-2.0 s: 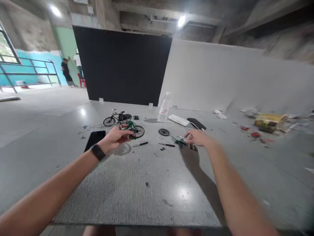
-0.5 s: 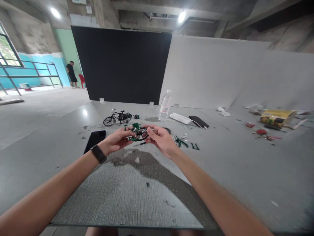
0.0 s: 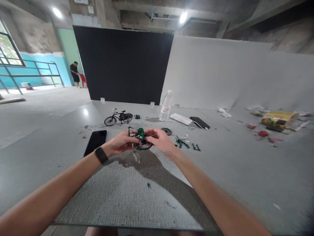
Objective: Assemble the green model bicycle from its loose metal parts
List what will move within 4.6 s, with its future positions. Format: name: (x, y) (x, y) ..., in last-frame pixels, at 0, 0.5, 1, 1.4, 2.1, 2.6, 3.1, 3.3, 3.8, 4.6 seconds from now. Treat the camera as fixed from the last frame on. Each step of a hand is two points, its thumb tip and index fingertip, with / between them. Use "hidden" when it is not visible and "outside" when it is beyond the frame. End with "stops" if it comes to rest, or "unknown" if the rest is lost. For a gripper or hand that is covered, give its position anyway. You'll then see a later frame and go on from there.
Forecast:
green model bicycle frame: (138, 134) (140, 135) (140, 136) (139, 135) (138, 133) (137, 132) (137, 131) (137, 131) (137, 130) (134, 128)
black spoked model wheel: (144, 142) (147, 144) (147, 145) (147, 143) (146, 140) (144, 139) (144, 138) (145, 137) (148, 136) (150, 135)
left hand: (142, 141)/(142, 135) (143, 143)/(142, 134) (143, 143)/(142, 134) (144, 142)/(142, 133) (142, 139)/(139, 131) (141, 137)/(138, 130) (141, 137)/(138, 130) (142, 137)/(140, 131) (142, 136)/(138, 130) (139, 133)/(134, 128)
right hand: (145, 137)/(144, 134) (150, 137)/(147, 128) (146, 139)/(146, 131) (147, 136)/(148, 131) (152, 130)/(154, 128) (145, 135)/(147, 131) (145, 134)/(147, 129) (144, 134)/(144, 129) (147, 132)/(148, 129) (150, 131)/(148, 130)

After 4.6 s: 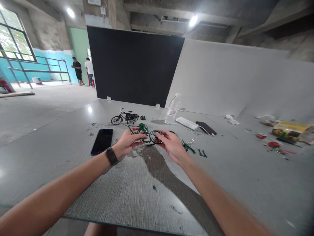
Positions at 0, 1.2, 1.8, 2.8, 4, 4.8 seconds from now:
green model bicycle frame: (141, 129) (144, 134) (144, 136) (145, 137) (144, 134) (146, 136)
black spoked model wheel: (156, 137) (156, 152) (156, 152) (156, 152) (156, 153) (156, 138)
left hand: (146, 134)/(140, 129) (149, 141)/(145, 135) (150, 142)/(145, 135) (151, 143)/(147, 136) (149, 139)/(145, 135) (151, 143)/(147, 137)
right hand: (156, 133)/(155, 132) (151, 138)/(149, 139) (150, 138)/(149, 139) (150, 138)/(150, 139) (154, 153)/(157, 149) (156, 135)/(153, 132)

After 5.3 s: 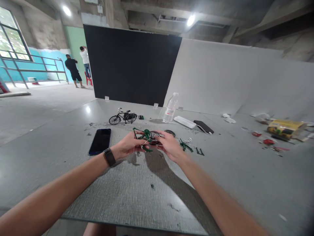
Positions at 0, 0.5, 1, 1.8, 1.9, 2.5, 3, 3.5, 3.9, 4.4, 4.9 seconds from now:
black spoked model wheel: (154, 138) (155, 138) (157, 138) (157, 139) (155, 140) (152, 142) (150, 143) (150, 143) (150, 144) stops
left hand: (149, 141)/(146, 135) (150, 145)/(147, 137) (150, 144)/(147, 135) (150, 142)/(146, 134) (150, 142)/(145, 134) (150, 141)/(148, 136) (149, 141)/(148, 137) (149, 142)/(148, 137) (150, 143)/(149, 138) (148, 143)/(148, 139) (148, 144)/(150, 141)
right hand: (154, 135)/(150, 132) (151, 137)/(150, 133) (154, 136)/(152, 133) (155, 137)/(153, 133) (154, 137)/(153, 133) (151, 140)/(149, 135) (150, 140)/(149, 136) (152, 133)/(147, 131) (150, 137)/(148, 139) (152, 137)/(150, 139) (153, 138)/(151, 139)

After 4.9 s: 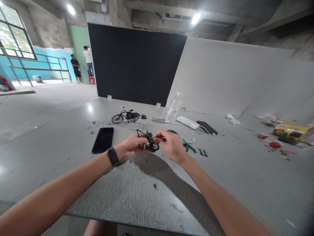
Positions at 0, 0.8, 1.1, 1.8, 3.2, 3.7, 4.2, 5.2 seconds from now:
right hand: (156, 138)/(154, 139) (155, 141)/(151, 136) (155, 142)/(150, 134) (156, 140)/(148, 134) (153, 138)/(151, 138) stops

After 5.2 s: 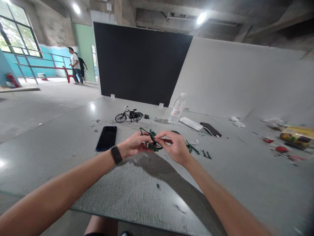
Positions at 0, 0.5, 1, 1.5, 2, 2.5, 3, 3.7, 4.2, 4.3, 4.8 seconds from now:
green model bicycle frame: (151, 137) (152, 137) (155, 129) (154, 135) (153, 135) (150, 137) (150, 138) (137, 124) (134, 121) (134, 121) (130, 119)
black spoked model wheel: (156, 145) (157, 140) (165, 132) (161, 135) (159, 134) (158, 134) (158, 133) (143, 119) (139, 117) (139, 118) (134, 115)
left hand: (156, 141)/(154, 138) (153, 136)/(152, 136) (150, 124)/(154, 136) (154, 142)/(157, 127) (154, 140)/(154, 134) (156, 135)/(154, 136) (156, 135)/(154, 135) (141, 121)/(138, 120) (138, 120)/(135, 119) (137, 120)/(135, 119) (134, 116)/(131, 117)
right hand: (157, 139)/(156, 139) (157, 142)/(152, 134) (160, 134)/(162, 129) (158, 137)/(156, 133) (158, 138)/(155, 135) (159, 134)/(156, 132) (164, 131)/(164, 128) (170, 135)/(166, 133) (153, 128)/(155, 131) (149, 126)/(151, 129) (144, 123)/(146, 120)

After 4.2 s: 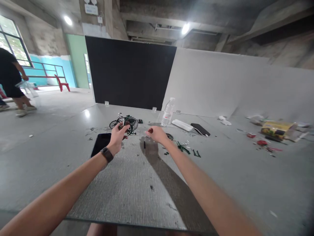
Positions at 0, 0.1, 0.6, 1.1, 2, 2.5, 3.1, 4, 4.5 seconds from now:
green model bicycle frame: (127, 127) (127, 127) (123, 125) (128, 129) (141, 141) (141, 141) stops
black spoked model wheel: (132, 123) (131, 124) (127, 121) (133, 125) (145, 135) (146, 135) (147, 136) stops
left hand: (130, 126)/(128, 125) (130, 125)/(127, 125) (126, 123)/(124, 123) (132, 126)/(129, 126) (144, 136)/(141, 136) (145, 136)/(142, 137) (146, 136)/(143, 137) stops
right hand: (146, 132)/(149, 135) (142, 131)/(145, 133) (137, 128)/(139, 125) (154, 127)/(151, 127) (150, 138)/(148, 136) (152, 138)/(148, 137) (153, 137)/(148, 137) stops

